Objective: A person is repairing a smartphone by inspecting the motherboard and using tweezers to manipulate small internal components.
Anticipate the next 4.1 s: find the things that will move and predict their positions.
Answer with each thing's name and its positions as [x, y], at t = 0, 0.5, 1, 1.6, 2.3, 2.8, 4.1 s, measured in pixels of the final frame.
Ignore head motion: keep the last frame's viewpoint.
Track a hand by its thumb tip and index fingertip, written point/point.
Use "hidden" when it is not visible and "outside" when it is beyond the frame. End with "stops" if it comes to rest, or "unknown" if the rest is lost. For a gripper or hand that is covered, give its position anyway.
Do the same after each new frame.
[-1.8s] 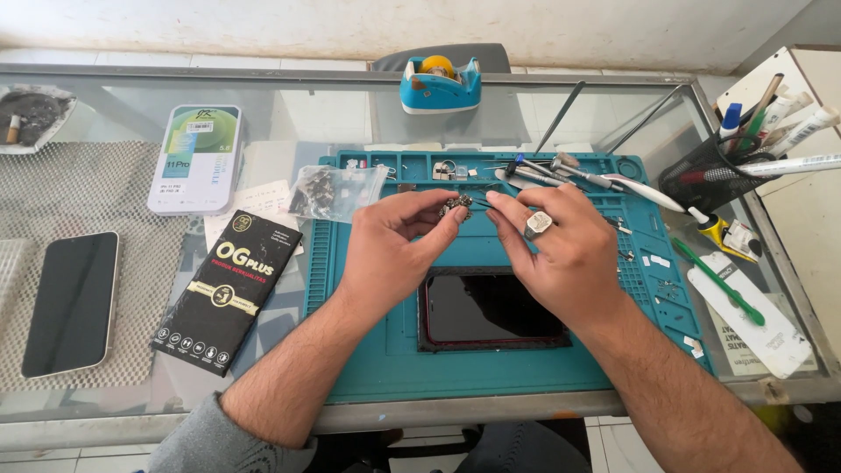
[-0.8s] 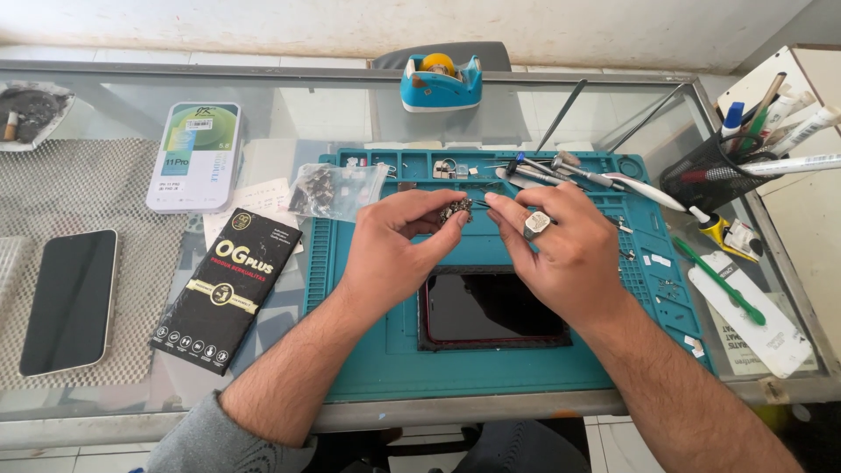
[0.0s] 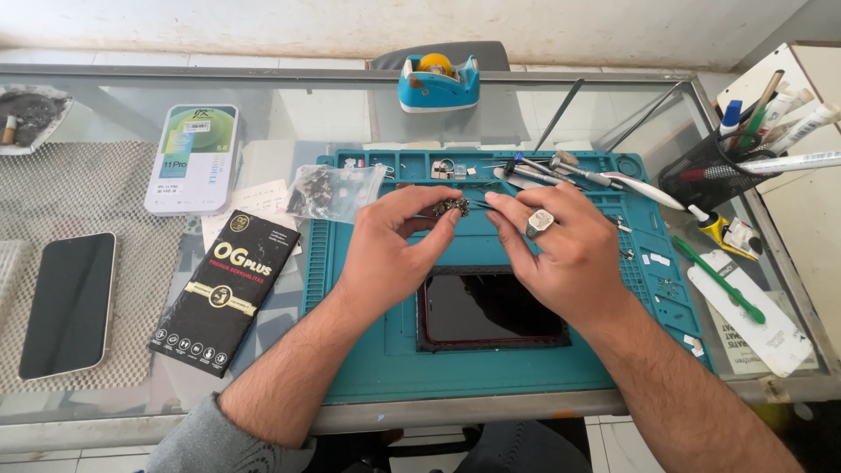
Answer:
black tweezers: [488, 206] [488, 210] [486, 211] [490, 211] [489, 213] [521, 225] [498, 214]

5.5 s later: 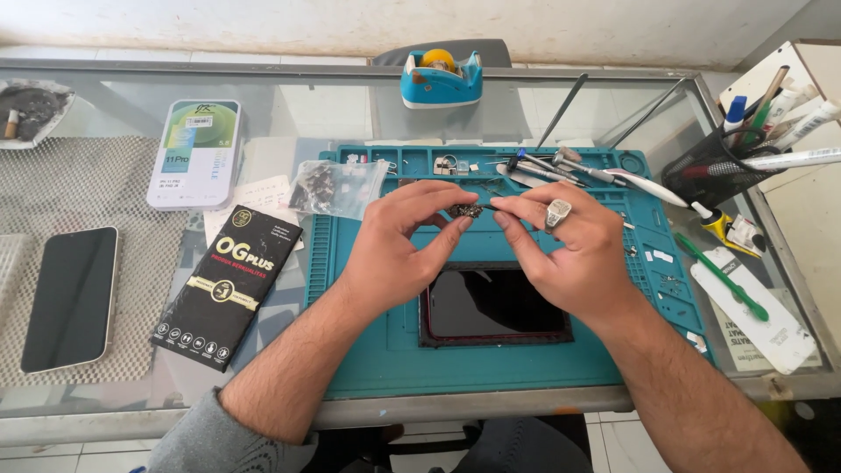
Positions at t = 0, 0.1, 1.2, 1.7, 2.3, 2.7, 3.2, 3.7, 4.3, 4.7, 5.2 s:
clump of small metal parts: [467, 209] [467, 210] [484, 219] [482, 208] [484, 209] [484, 208] [481, 208] [480, 209] [481, 211] [469, 202] [463, 197]
black tweezers: [498, 209] [499, 210] [538, 216] [541, 221] [541, 229] [540, 230] [541, 226] [542, 222] [543, 222] [537, 212] [501, 196]
left hand: [466, 220]/[476, 194] [467, 221]/[477, 195] [472, 221]/[479, 202] [474, 218]/[471, 197] [476, 218]/[479, 198] [472, 215]/[476, 195] [467, 212]/[474, 194] [465, 211]/[471, 194] [472, 211]/[474, 196] [458, 198]/[462, 190] [452, 188]/[457, 184]
right hand: [499, 207]/[496, 208] [500, 207]/[496, 208] [499, 215]/[490, 210] [490, 221]/[496, 201] [498, 210]/[490, 198] [499, 209]/[488, 197] [506, 203]/[491, 200] [500, 213]/[494, 196] [504, 210]/[498, 201] [525, 202]/[517, 174] [503, 196]/[496, 187]

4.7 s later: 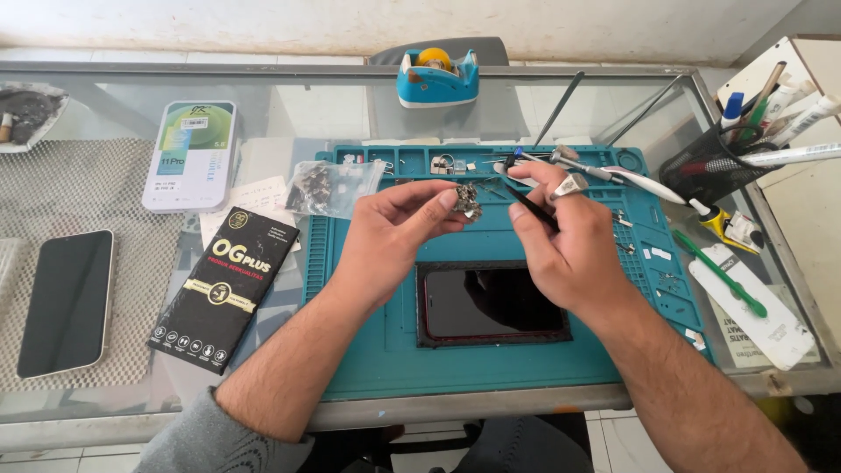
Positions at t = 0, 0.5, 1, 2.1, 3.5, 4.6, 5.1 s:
black tweezers: [535, 210] [498, 195] [496, 195] [517, 209] [499, 202] [503, 206] [493, 206]
right hand: [523, 200]/[515, 172] [500, 195]/[494, 185] [500, 194]/[493, 184] [497, 201]/[488, 192] [511, 209]/[496, 197] [502, 201]/[497, 193] [494, 205]/[488, 200]

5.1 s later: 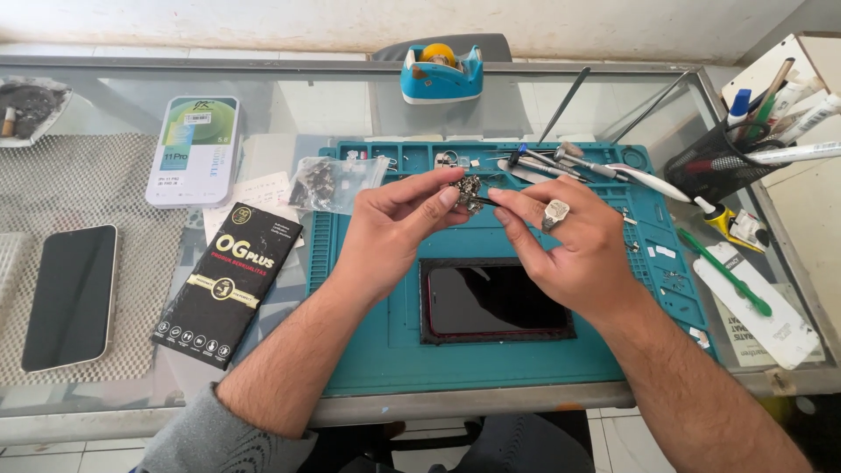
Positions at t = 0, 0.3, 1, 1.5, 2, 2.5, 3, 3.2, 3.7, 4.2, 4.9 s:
clump of small metal parts: [468, 193] [467, 192] [468, 194] [470, 199] [472, 201] [472, 203] [473, 204] [472, 203] [473, 207] [473, 209] [431, 180]
black tweezers: [498, 204] [493, 204] [493, 204] [493, 205] [494, 207] [494, 209] [496, 207] [499, 207] [501, 209] [499, 209] [537, 163]
left hand: [454, 196]/[458, 173] [464, 209]/[459, 170] [463, 211]/[462, 173] [465, 215]/[465, 178] [468, 217]/[468, 182] [468, 218]/[468, 181] [473, 220]/[472, 184] [470, 219]/[469, 184] [471, 220]/[470, 187] [471, 222]/[470, 189] [431, 190]/[429, 164]
right hand: [499, 202]/[492, 198] [496, 205]/[493, 199] [502, 203]/[497, 201] [501, 202]/[497, 200] [501, 203]/[493, 201] [506, 204]/[496, 202] [508, 202]/[499, 202] [500, 211]/[497, 206] [512, 213]/[504, 202] [512, 213]/[501, 201] [544, 173]/[538, 159]

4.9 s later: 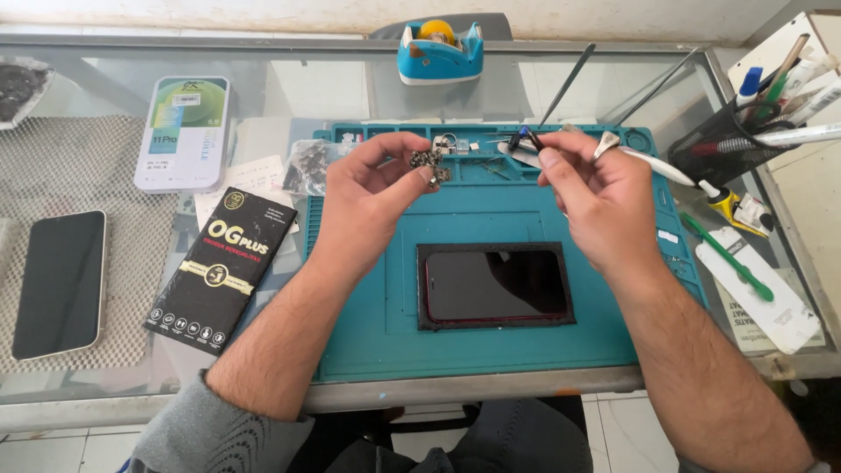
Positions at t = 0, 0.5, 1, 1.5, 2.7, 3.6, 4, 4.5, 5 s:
clump of small metal parts: [428, 163] [428, 165] [414, 157] [422, 156] [490, 199] stops
black tweezers: [539, 145] [585, 152] [576, 156] [567, 167] [573, 212] [578, 229] [576, 225] [574, 223] [575, 216]
left hand: [429, 173]/[427, 145] [426, 167]/[426, 148] [412, 160]/[418, 141] [421, 161]/[425, 141] [479, 213]/[473, 176] [479, 219]/[478, 182] [478, 217]/[478, 180] [472, 213]/[477, 179] [471, 209]/[476, 176]
right hand: [546, 155]/[540, 140] [561, 153]/[566, 139] [572, 159]/[568, 148] [553, 170]/[560, 160] [501, 205]/[501, 185] [506, 209]/[501, 185] [509, 200]/[498, 187] [507, 200]/[498, 186] [508, 198]/[508, 177]

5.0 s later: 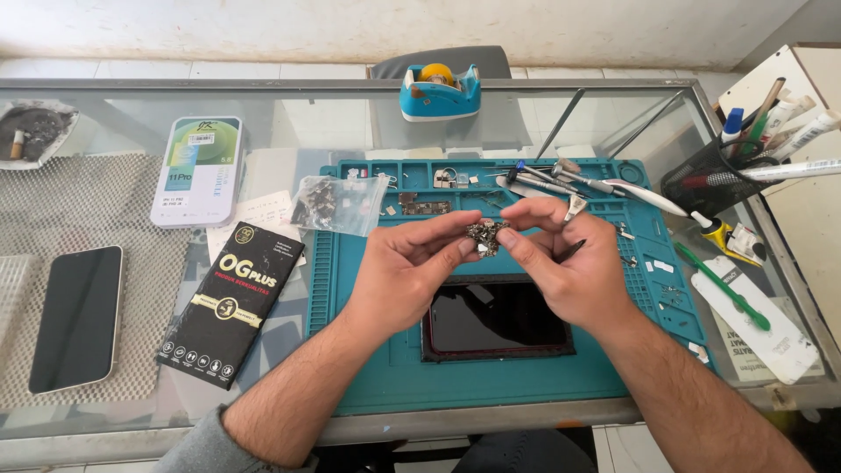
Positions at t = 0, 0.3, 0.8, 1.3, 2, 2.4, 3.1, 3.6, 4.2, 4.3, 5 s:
black tweezers: [569, 252] [566, 244] [564, 243] [561, 240] [548, 230] [547, 229] [540, 227] [526, 226] [543, 264] stops
tiny metal component: hidden hidden hidden hidden hidden hidden [461, 222] [467, 227] [476, 239] stops
left hand: [470, 246]/[474, 215] [466, 239]/[469, 208] [467, 239]/[473, 211] [469, 239]/[474, 215] [469, 238]/[470, 214] [469, 233]/[467, 212] [459, 224]/[458, 209] [467, 232]/[464, 218] [479, 244]/[472, 230] stops
right hand: [505, 235]/[504, 215] [499, 237]/[500, 220] [499, 241]/[501, 220] [500, 240]/[498, 220] [491, 235]/[493, 219] [490, 233]/[491, 218] [487, 228]/[490, 216] [500, 226]/[506, 211] [483, 248]/[477, 236] stops

